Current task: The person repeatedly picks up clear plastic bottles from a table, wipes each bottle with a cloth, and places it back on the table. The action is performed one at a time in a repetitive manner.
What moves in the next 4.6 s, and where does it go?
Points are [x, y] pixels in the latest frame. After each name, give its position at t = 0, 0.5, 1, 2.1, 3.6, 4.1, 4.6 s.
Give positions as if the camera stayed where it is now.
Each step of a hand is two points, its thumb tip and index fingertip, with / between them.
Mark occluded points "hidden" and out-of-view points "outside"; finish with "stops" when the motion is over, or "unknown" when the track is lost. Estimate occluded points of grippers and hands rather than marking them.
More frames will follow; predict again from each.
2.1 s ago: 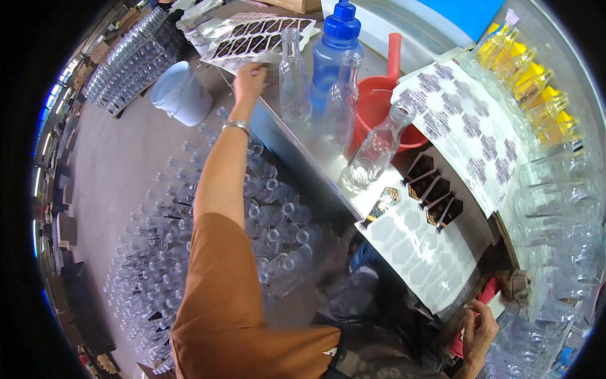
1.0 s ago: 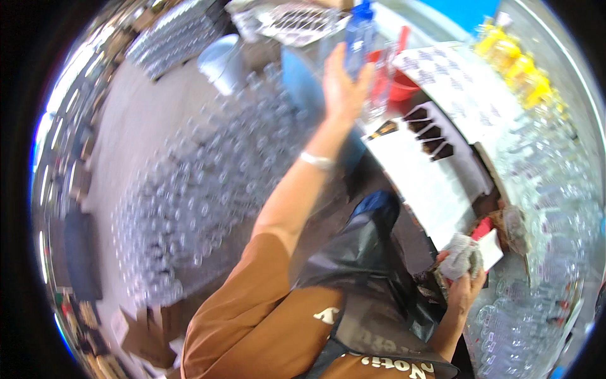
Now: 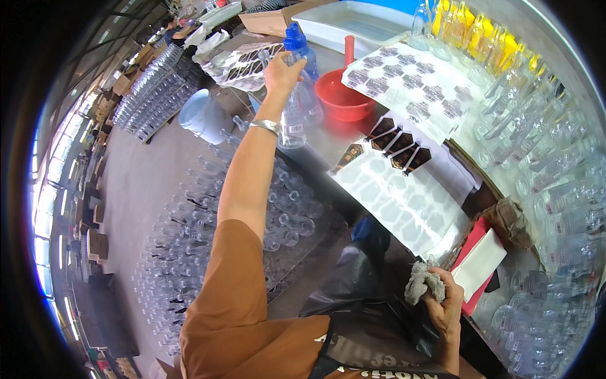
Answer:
grey wiping cloth: [423, 283] [399, 324] [321, 372] [265, 349] [235, 377] [219, 360] [225, 366]
clear bottle with black label: [290, 116] [229, 211] [225, 322] hidden [225, 371] stops
clear bottle with black label: [307, 97] [260, 174] [231, 302] [243, 281] stops
left hand: [305, 59]/[288, 52] [197, 126]/[203, 128] [218, 298]/[211, 286] [238, 283]/[230, 272] [192, 335]/[205, 340] [201, 332]/[211, 337] [199, 335]/[209, 342]
right hand: [428, 294]/[430, 272] [405, 333]/[404, 314] [327, 377]/[322, 367] [271, 354]/[263, 345] [231, 375]/[232, 368] [213, 361]/[216, 352] [217, 364]/[222, 359]

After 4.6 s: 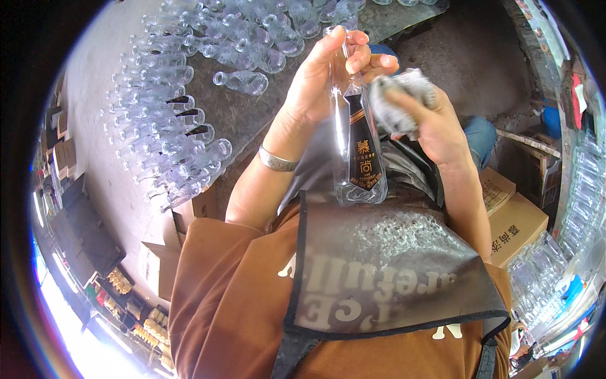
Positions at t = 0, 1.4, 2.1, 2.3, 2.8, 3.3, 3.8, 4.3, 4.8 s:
grey wiping cloth: [401, 102] [456, 90] [442, 91] [443, 92] [454, 103] [385, 90] [373, 99] [385, 101] [435, 96]
clear bottle with black label: [355, 137] [174, 58] [183, 57] stops
clear bottle with black label: [243, 82] [243, 82] [243, 82] [243, 82] [233, 96] [339, 138] [341, 141] [322, 124] [192, 91]
left hand: [332, 26]/[360, 41] [159, 44]/[157, 49] [172, 42]/[156, 53] [172, 64]/[157, 73] [193, 86]/[184, 80] [300, 28]/[332, 20] [313, 26]/[339, 24] [263, 29]/[281, 22] [172, 76]/[167, 81]
right hand: [389, 93]/[378, 90] [456, 77]/[452, 82] [442, 78]/[436, 82] [445, 78]/[439, 83] [453, 92]/[445, 92] [378, 88]/[365, 84] [355, 103]/[353, 104] [374, 96]/[371, 100] [433, 84]/[426, 89]

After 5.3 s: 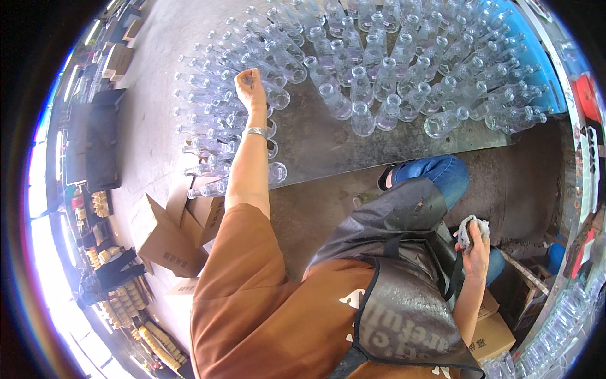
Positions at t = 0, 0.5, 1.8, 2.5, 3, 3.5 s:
grey wiping cloth: [471, 231] [464, 233] [460, 235] [450, 236] [467, 229] [469, 230]
clear bottle with black label: [335, 101] [335, 101] [412, 238] [415, 243] [375, 203] [294, 93]
left hand: [256, 69]/[251, 73] [259, 67]/[250, 72] [442, 157]/[466, 158] [457, 167]/[474, 175] [352, 114]/[378, 103] [271, 73]/[267, 69]
right hand: [475, 222]/[469, 223] [467, 224]/[461, 223] [463, 230]/[451, 220] [443, 236]/[441, 228] [468, 217]/[459, 219] [474, 219]/[467, 222]

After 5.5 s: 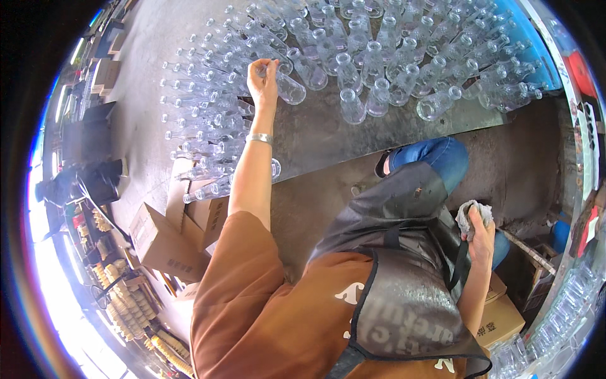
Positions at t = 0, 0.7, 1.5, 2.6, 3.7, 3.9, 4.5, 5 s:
grey wiping cloth: [472, 218] [464, 217] [469, 231] [440, 216] [440, 210] [440, 217] [468, 214] [465, 220]
clear bottle with black label: [309, 71] [309, 71] [298, 87] [405, 227] [404, 226] [403, 225] [323, 153] [266, 113]
left hand: [273, 64]/[268, 63] [268, 55]/[261, 57] [267, 73]/[255, 64] [425, 133]/[453, 144] [422, 131]/[451, 149] [420, 132]/[448, 149] [273, 105]/[283, 92] [250, 98]/[243, 96]
right hand: [475, 207]/[468, 211] [464, 210]/[460, 211] [471, 223]/[465, 222] [429, 218]/[426, 210] [428, 209]/[427, 209] [428, 213]/[426, 213] [469, 200]/[458, 202] [467, 205]/[458, 208]

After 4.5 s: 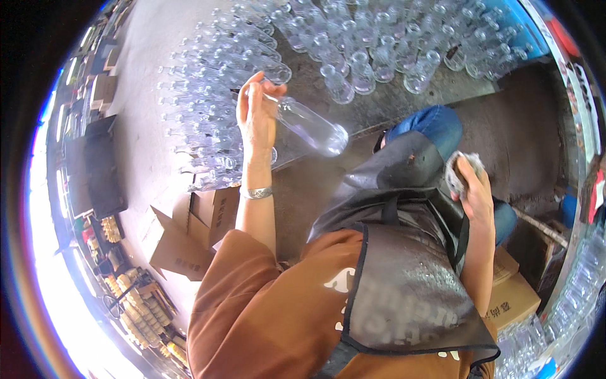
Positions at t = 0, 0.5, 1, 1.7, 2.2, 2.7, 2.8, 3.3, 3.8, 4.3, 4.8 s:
grey wiping cloth: [463, 172] [462, 182] [454, 182] [468, 197] [440, 167] [426, 172] [427, 170] [460, 174] [467, 182] [464, 185] [465, 197]
clear bottle with black label: [309, 124] [258, 100] [258, 99] hidden hidden hidden hidden hidden hidden hidden hidden
clear bottle with black label: hidden hidden hidden [331, 92] [400, 189] [403, 192] [405, 190] [349, 136] [281, 93] [280, 86] hidden
left hand: [257, 84]/[266, 73] [241, 88]/[235, 87] [239, 82]/[228, 84] [305, 68]/[304, 60] [391, 93]/[422, 107] [400, 97]/[437, 114] [402, 95]/[440, 113] [300, 70]/[318, 66] [268, 75]/[262, 74] [272, 64]/[247, 60] [309, 42]/[302, 40]
right hand: [462, 157]/[452, 162] [463, 166]/[454, 171] [454, 169]/[449, 176] [470, 183]/[460, 186] [437, 164]/[427, 156] [417, 173]/[414, 164] [416, 171]/[413, 164] [459, 160]/[449, 162] [470, 170]/[462, 172] [466, 171]/[459, 174] [469, 185]/[462, 187]

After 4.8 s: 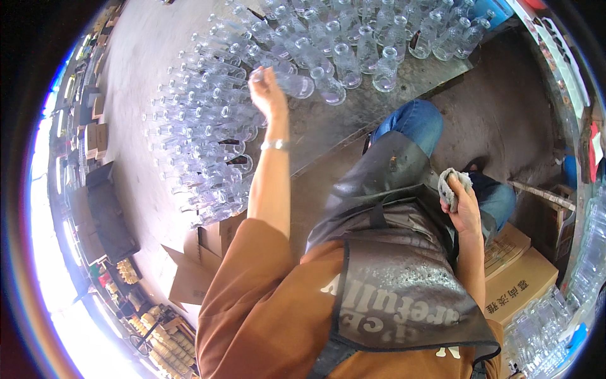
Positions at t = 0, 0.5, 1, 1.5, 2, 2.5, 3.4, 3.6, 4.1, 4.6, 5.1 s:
grey wiping cloth: [453, 188] [430, 167] [414, 180] [413, 180] [419, 175] [451, 179] [451, 178] [452, 179] [455, 183] [431, 165] [416, 174]
clear bottle with black label: [292, 84] [364, 190] [381, 202] [382, 201] [373, 194] [255, 146] [249, 149] stops
clear bottle with black label: [329, 87] [329, 87] [329, 87] [329, 87] [329, 87] [329, 87] [329, 87] [329, 87] [328, 88] [376, 186] [391, 193]
left hand: [268, 69]/[263, 68] [317, 110]/[344, 102] [362, 120]/[393, 122] [366, 119]/[398, 122] [331, 113]/[360, 110] [238, 135]/[235, 134] [229, 141]/[219, 139] [227, 139]/[204, 138] [324, 71]/[309, 64] [346, 98]/[368, 90] [391, 113]/[406, 111]
right hand: [454, 175]/[448, 178] [429, 165]/[417, 160] [397, 180]/[393, 174] [394, 180]/[396, 177] [417, 165]/[410, 169] [453, 164]/[445, 168] [453, 164]/[444, 168] [453, 164]/[444, 168] [458, 170]/[449, 174] [430, 161]/[420, 157] [402, 174]/[403, 169]

